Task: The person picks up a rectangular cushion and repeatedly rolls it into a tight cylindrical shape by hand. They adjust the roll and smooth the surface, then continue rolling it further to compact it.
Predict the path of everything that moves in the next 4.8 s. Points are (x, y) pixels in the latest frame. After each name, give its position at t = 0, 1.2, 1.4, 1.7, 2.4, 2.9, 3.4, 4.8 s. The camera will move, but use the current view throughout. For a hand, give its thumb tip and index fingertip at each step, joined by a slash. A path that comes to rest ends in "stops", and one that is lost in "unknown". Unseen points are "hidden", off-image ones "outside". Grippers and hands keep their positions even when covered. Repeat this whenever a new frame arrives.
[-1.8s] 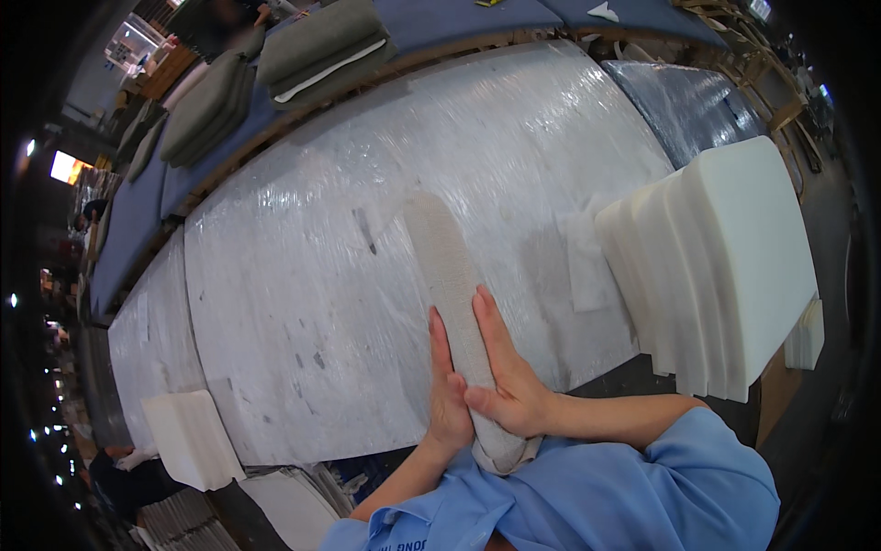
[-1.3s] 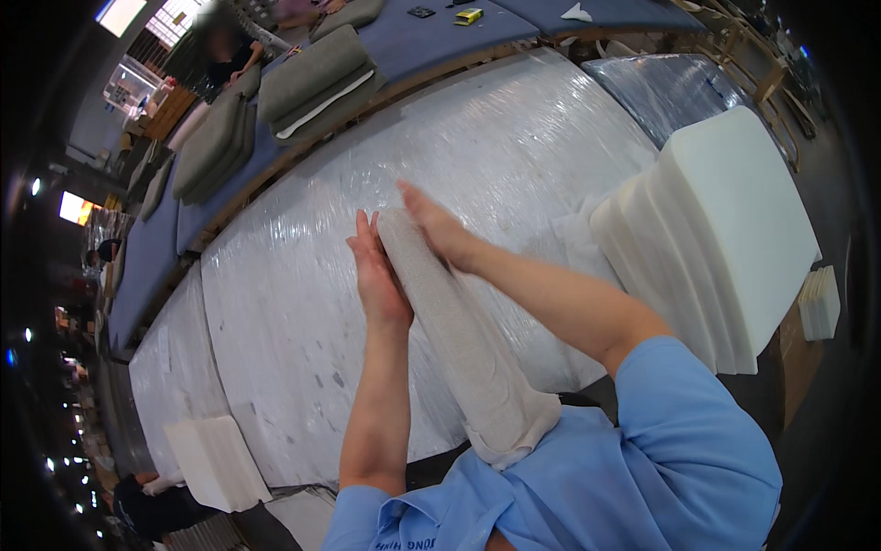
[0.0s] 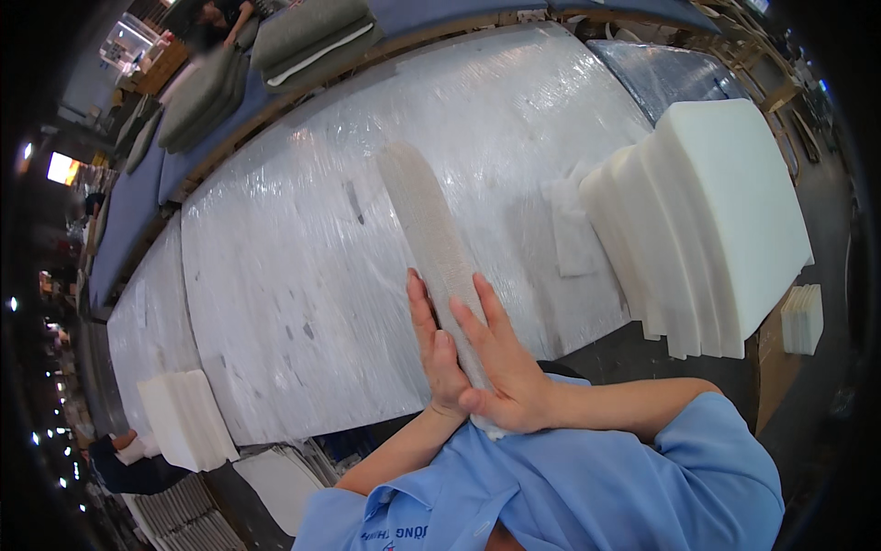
beige fabric-covered cushion: (440, 269) (419, 318) (411, 329) (404, 309) (433, 302) (434, 284) (440, 280) (449, 290)
left hand: (445, 335)/(421, 272) (430, 321)/(390, 311) (429, 336)/(382, 334) (411, 262)/(378, 248) (451, 246)/(405, 191) (396, 136)/(430, 137) (419, 120)/(455, 157) (451, 146)/(462, 160)
right hand: (460, 394)/(463, 297) (475, 302)/(497, 208) (430, 269)/(442, 194) (422, 208)/(421, 169) (450, 147)/(448, 152) (443, 118)/(449, 151) (426, 111)/(455, 143) (449, 105)/(461, 131)

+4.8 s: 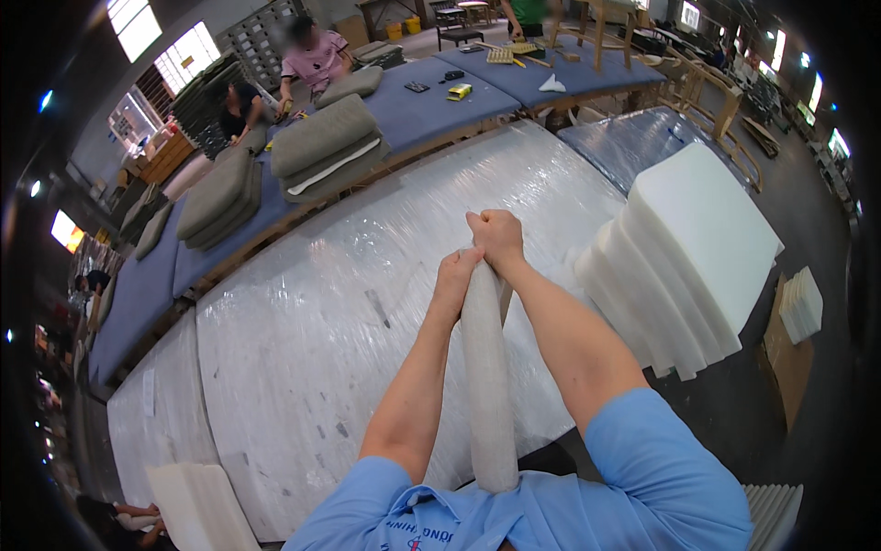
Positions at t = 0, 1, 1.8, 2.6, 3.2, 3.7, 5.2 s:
beige fabric-covered cushion: (487, 369) (490, 355) (491, 357) (485, 355) (484, 353) (485, 350) (490, 357)
left hand: (478, 247)/(485, 259) (462, 247)/(480, 254) (464, 266)/(457, 269) (454, 259)/(455, 251) (468, 238)/(476, 251) (470, 232)/(481, 245) (487, 232)/(489, 249)
right hand: (470, 213)/(480, 234) (487, 217)/(487, 242) (484, 215)/(485, 243) (488, 205)/(489, 236) (490, 204)/(489, 234) (490, 218)/(497, 245) (467, 226)/(477, 236)

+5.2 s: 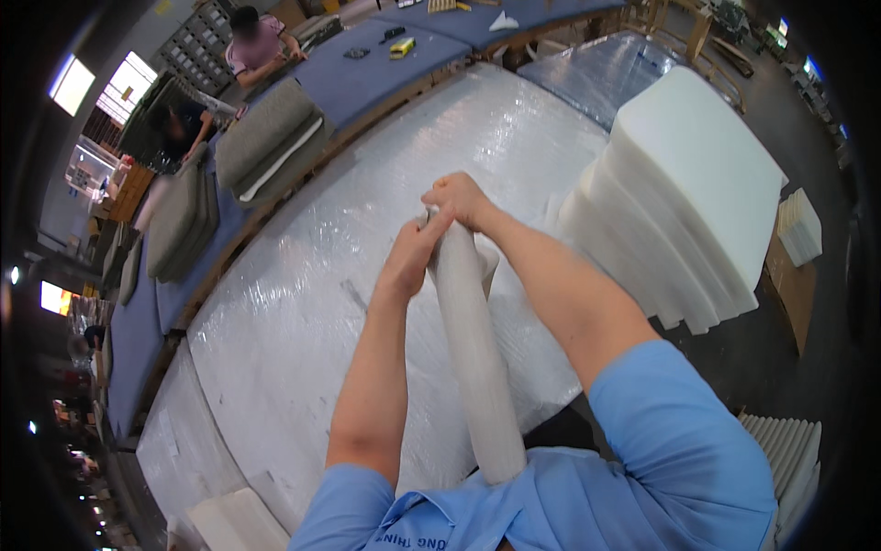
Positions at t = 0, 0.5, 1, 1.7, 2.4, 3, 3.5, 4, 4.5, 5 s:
beige fabric-covered cushion: (476, 344) (452, 355) (444, 352) (448, 351) (442, 354) (430, 353) (428, 359) (453, 338) (470, 333) (478, 324)
left hand: (444, 207)/(453, 223) (429, 215)/(431, 232) (415, 210)/(423, 220) (414, 216)/(422, 228) (406, 224)/(411, 233) (383, 229)/(390, 235) (389, 231)/(391, 239) (414, 210)/(427, 226) (420, 200)/(430, 215) (457, 191)/(463, 204)
right hand: (424, 200)/(437, 209) (387, 180)/(409, 209) (446, 198)/(436, 234) (427, 200)/(432, 220) (447, 224)/(448, 250) (459, 228)/(453, 255) (444, 241)/(443, 263) (455, 206)/(443, 237) (429, 187)/(443, 211) (461, 375)/(456, 355)

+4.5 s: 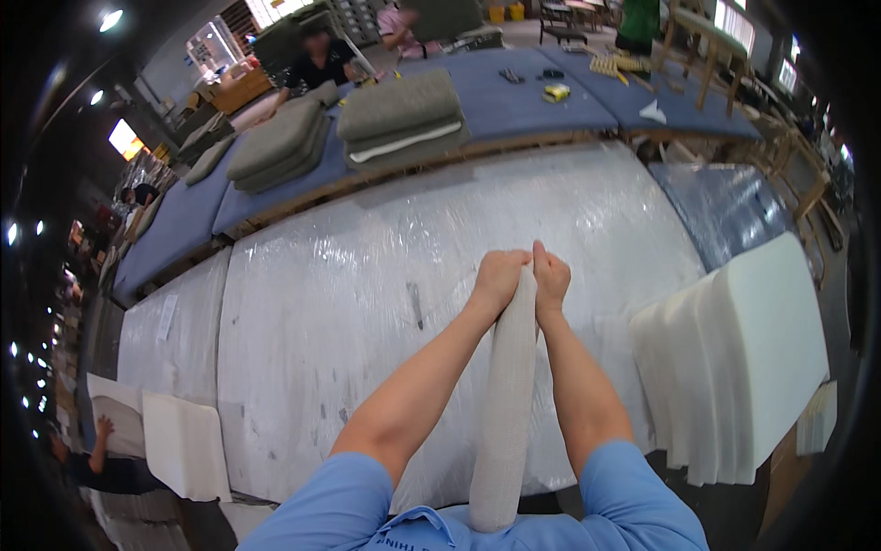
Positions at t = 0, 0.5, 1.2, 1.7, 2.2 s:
beige fabric-covered cushion: (507, 393) (518, 388) (532, 383) (488, 453) (466, 483)
left hand: (524, 255)/(525, 272) (560, 263)/(558, 276) (446, 405)/(453, 418) (388, 456)/(387, 454) (412, 480)/(402, 453)
right hand: (534, 244)/(534, 271) (496, 434)/(499, 414) (615, 292)/(595, 299) (617, 396)/(592, 391) (515, 415)/(518, 411)

